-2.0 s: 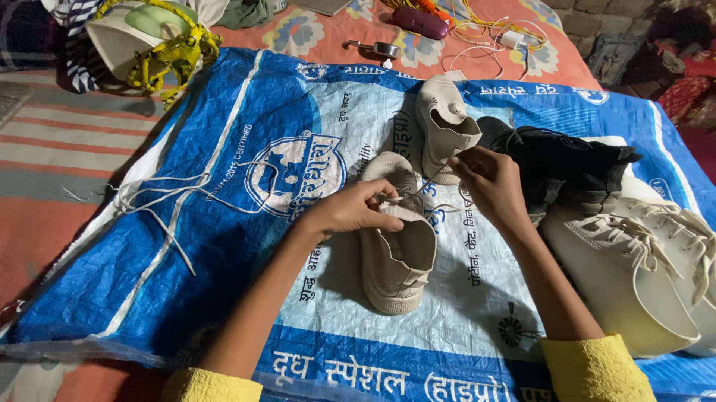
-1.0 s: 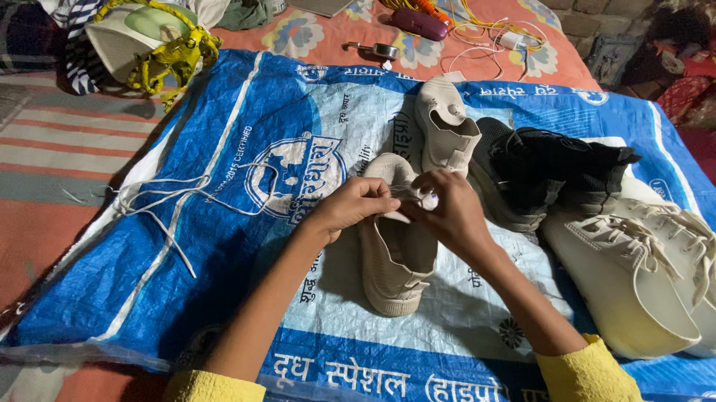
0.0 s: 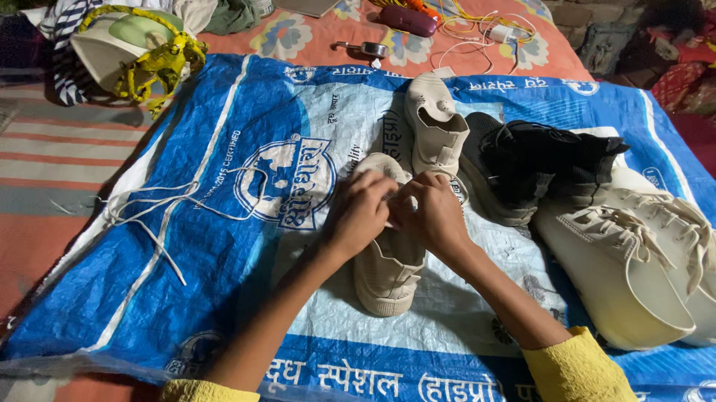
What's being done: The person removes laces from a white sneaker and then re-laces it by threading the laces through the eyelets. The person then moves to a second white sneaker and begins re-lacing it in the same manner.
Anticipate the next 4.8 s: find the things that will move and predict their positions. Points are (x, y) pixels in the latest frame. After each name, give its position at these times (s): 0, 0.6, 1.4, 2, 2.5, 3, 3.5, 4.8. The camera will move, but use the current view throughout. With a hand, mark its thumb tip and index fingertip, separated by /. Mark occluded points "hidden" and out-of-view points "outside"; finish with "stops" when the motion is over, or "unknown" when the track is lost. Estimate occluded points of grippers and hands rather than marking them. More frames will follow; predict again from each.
off-white shoelace: (392, 201) (376, 199) (356, 197) hidden hidden (386, 205) hidden hidden
left hand: (380, 202)/(387, 187) (378, 208)/(382, 207) (319, 181)/(315, 175) (374, 214)/(379, 205) (374, 206)/(379, 203) (365, 199)/(367, 190) (379, 210)/(380, 211) (378, 205)/(377, 203)
right hand: (393, 216)/(401, 201) (391, 221)/(399, 194) (389, 224)/(396, 199) (399, 228)/(395, 196) (403, 228)/(397, 196) (404, 227)/(397, 202) (392, 225)/(392, 195) (394, 224)/(395, 199)

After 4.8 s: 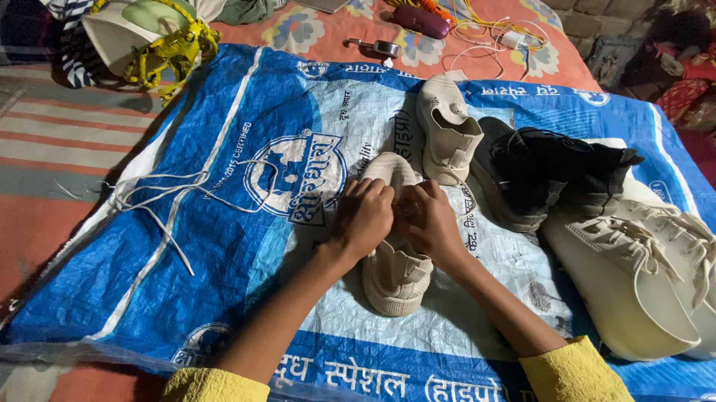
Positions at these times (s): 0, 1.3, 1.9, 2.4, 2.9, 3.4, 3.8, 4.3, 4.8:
off-white shoelace: hidden (397, 205) (386, 203) (363, 203) stops
left hand: (387, 205)/(387, 203) (382, 192)/(375, 195) (367, 182)/(362, 186) (316, 150)/(313, 155) (300, 146)/(299, 152) (305, 150)/(303, 156) (307, 151)/(305, 155) stops
right hand: (402, 224)/(405, 199) (408, 221)/(405, 200) (404, 222)/(406, 202) (403, 221)/(406, 201) (402, 220)/(403, 194) (399, 220)/(391, 203) stops

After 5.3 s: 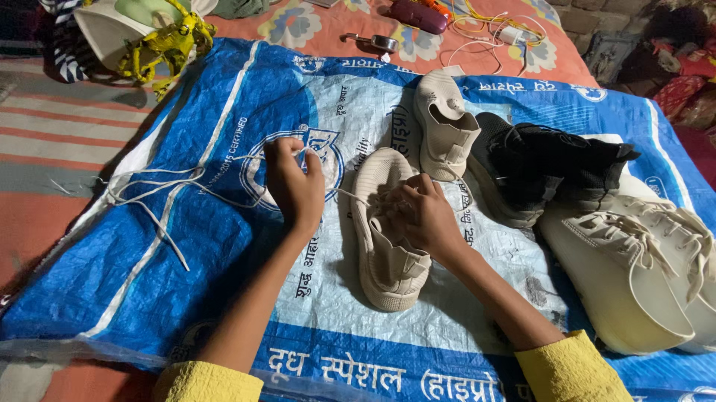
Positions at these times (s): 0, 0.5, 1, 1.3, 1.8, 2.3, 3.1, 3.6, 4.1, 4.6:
off-white shoelace: (356, 198) (390, 201) (392, 201) (393, 200) (398, 197) stops
left hand: (310, 150)/(301, 146) (385, 206)/(379, 193) (377, 202)/(379, 191) (376, 198)/(378, 197) (379, 197)/(385, 192) (385, 199)/(385, 196) (389, 196)/(387, 195) (387, 193)/(387, 193) (383, 194)/(383, 195) (382, 197)/(384, 195)
right hand: (395, 221)/(391, 198) (395, 214)/(393, 193) (397, 210)/(399, 195) (401, 209)/(404, 193) (405, 203)/(407, 191) (411, 200)/(413, 194) (396, 207)/(403, 191) (395, 214)/(405, 186) (391, 219)/(402, 187) (396, 216)/(403, 189)

